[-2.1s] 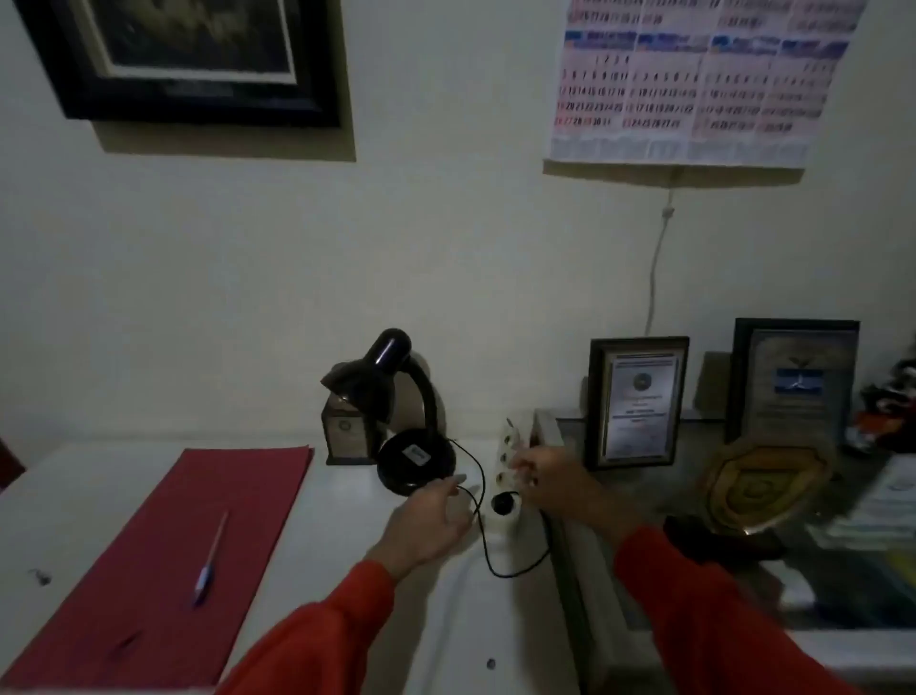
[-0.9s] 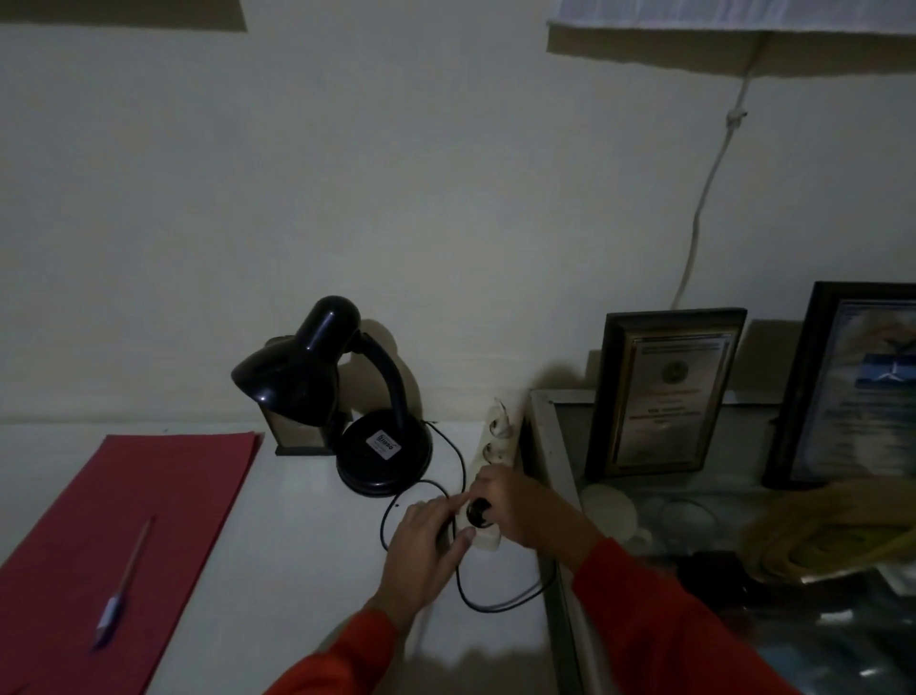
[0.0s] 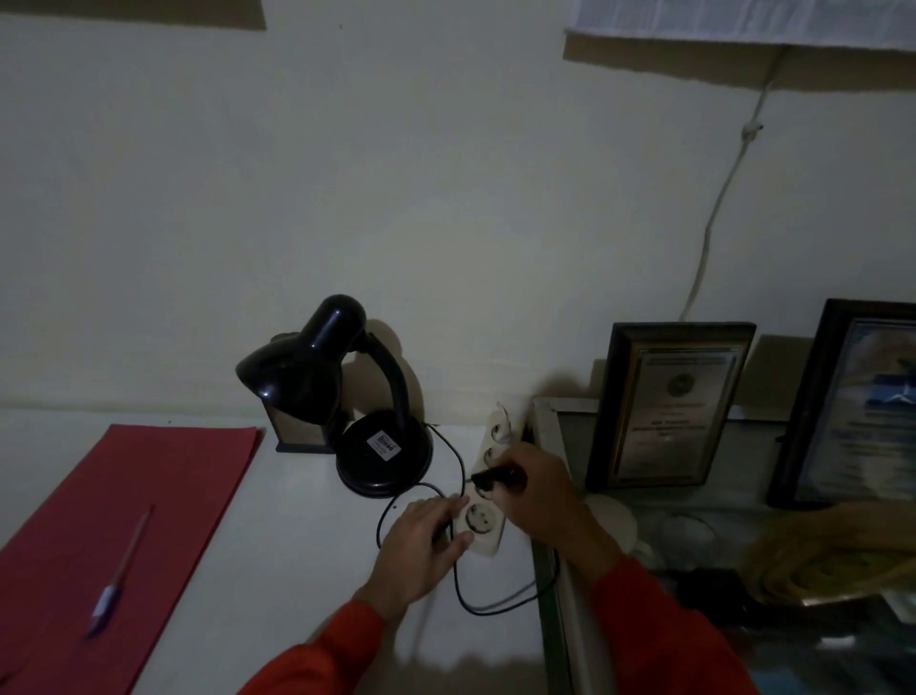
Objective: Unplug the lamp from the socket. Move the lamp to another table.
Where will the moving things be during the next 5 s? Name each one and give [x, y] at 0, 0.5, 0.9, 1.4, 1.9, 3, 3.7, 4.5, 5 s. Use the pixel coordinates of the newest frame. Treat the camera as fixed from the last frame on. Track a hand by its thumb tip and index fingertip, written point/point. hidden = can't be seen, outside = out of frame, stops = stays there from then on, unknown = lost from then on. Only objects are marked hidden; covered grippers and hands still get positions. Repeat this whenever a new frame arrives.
black desk lamp: [358, 396] [358, 396] [361, 393] [334, 404] [298, 461] hidden hidden hidden hidden
black two-pin lamp plug: [497, 477] [495, 437] [496, 436] [503, 420] [514, 397] hidden hidden hidden hidden
left hand: [472, 530]/[467, 495] [402, 379]/[375, 369] [363, 342]/[409, 345] [300, 348]/[353, 359] [260, 351]/[338, 397] unknown
right hand: [495, 483]/[495, 471] [495, 451]/[484, 440] [496, 450]/[482, 442] [498, 430]/[488, 427] [513, 403]/[499, 405] unknown

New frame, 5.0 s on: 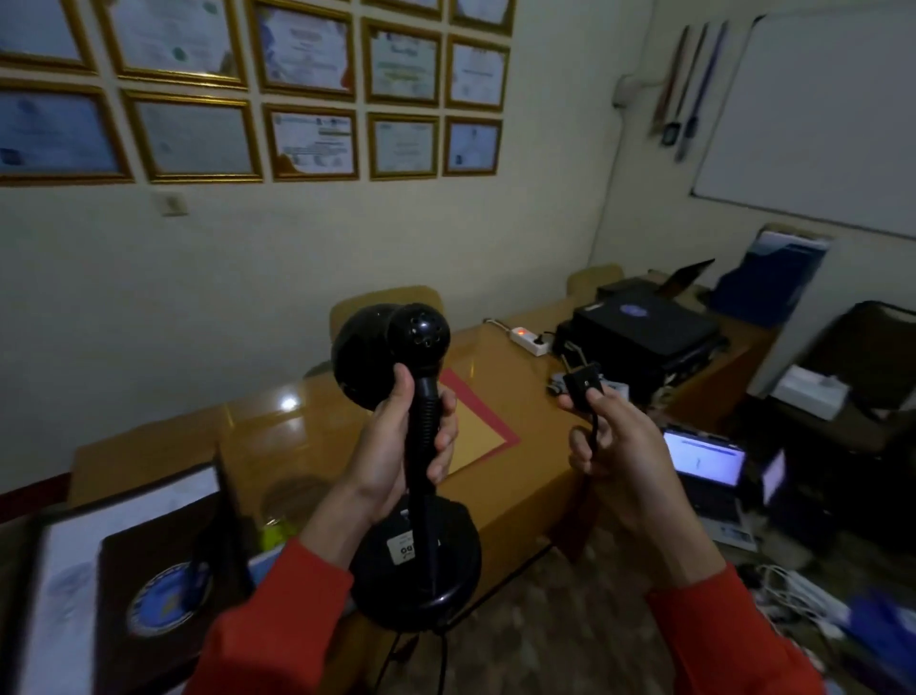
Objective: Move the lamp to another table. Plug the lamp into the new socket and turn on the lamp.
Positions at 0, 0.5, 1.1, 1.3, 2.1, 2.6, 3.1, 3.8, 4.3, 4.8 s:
black desk lamp: [415, 459] [559, 379] [559, 333] [557, 311] [530, 324] [519, 331] [508, 342] stops
black two-pin lamp plug: [582, 384] [671, 327] [641, 293] [632, 285] [599, 280] [590, 288] [585, 285] [571, 283] [543, 313] [532, 334]
left hand: [405, 364]/[458, 413] [563, 313]/[595, 345] [562, 290]/[582, 311] [575, 274]/[577, 298] [550, 288]/[542, 311] [537, 299]/[534, 318] [536, 334]/[527, 335] [547, 336]/[539, 336] [533, 347]/[524, 344] [533, 363]/[519, 353]
right hand: [580, 389]/[572, 389] [671, 330]/[658, 331] [641, 294]/[634, 293] [631, 286]/[627, 285] [600, 282]/[597, 281] [592, 289]/[588, 289] [587, 286]/[581, 285] [574, 281]/[567, 281] [545, 312]/[541, 313] [536, 330]/[530, 331]

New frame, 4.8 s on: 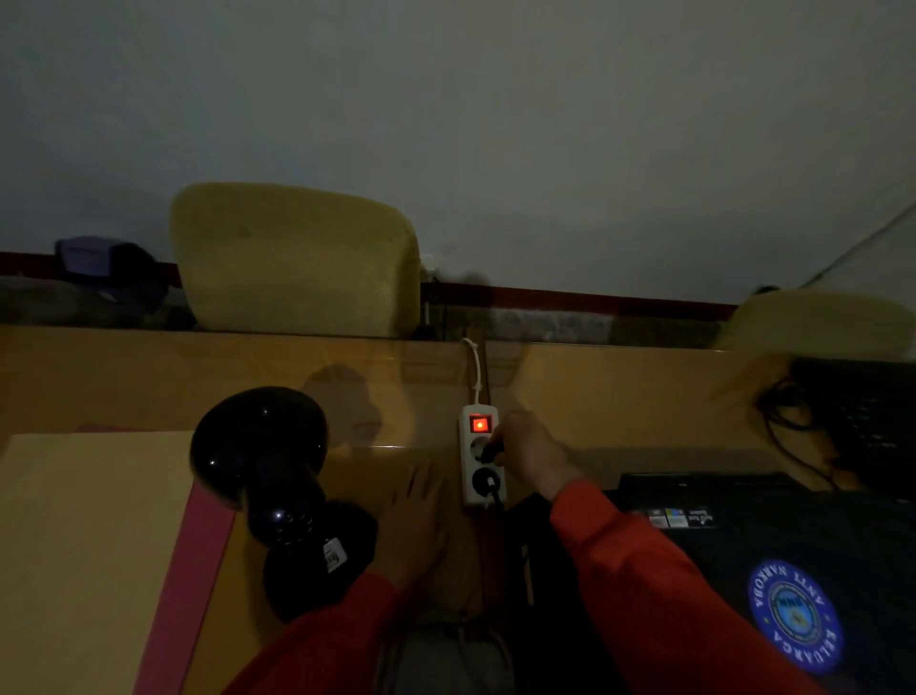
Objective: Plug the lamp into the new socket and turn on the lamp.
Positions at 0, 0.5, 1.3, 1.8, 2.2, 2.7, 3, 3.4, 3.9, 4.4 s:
black desk lamp: [288, 504] [288, 504] [288, 504] [313, 515] [302, 523] [275, 583] [237, 683] outside outside outside
left hand: [443, 516]/[441, 468] [438, 519]/[440, 470] [421, 604]/[431, 568] [316, 615]/[311, 564] [346, 578]/[349, 573] [304, 651]/[316, 616] outside/[309, 667] outside outside outside
right hand: [496, 452]/[494, 437] [487, 444]/[487, 439] [431, 513]/[422, 477] [354, 648]/[344, 638] unknown

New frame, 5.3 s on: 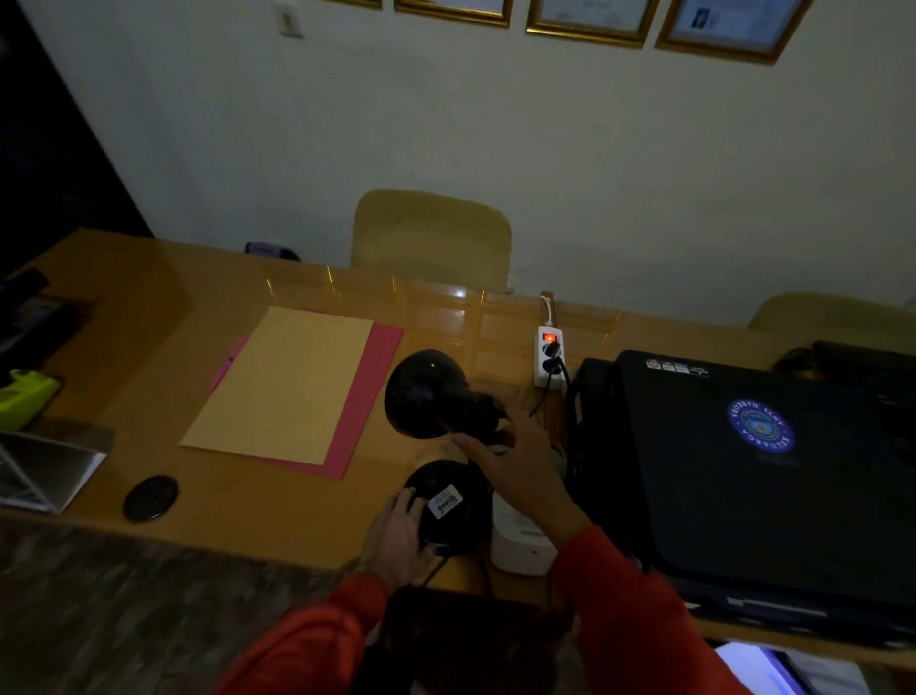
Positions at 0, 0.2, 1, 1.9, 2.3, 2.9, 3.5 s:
left hand: [432, 540]/[423, 495] [435, 539]/[424, 492] [441, 527]/[431, 473] [438, 532]/[430, 472] [436, 534]/[430, 473] stops
right hand: [456, 434]/[475, 388] [449, 435]/[467, 389] [466, 542]/[476, 498] [472, 555]/[474, 513] [469, 584]/[473, 542] stops

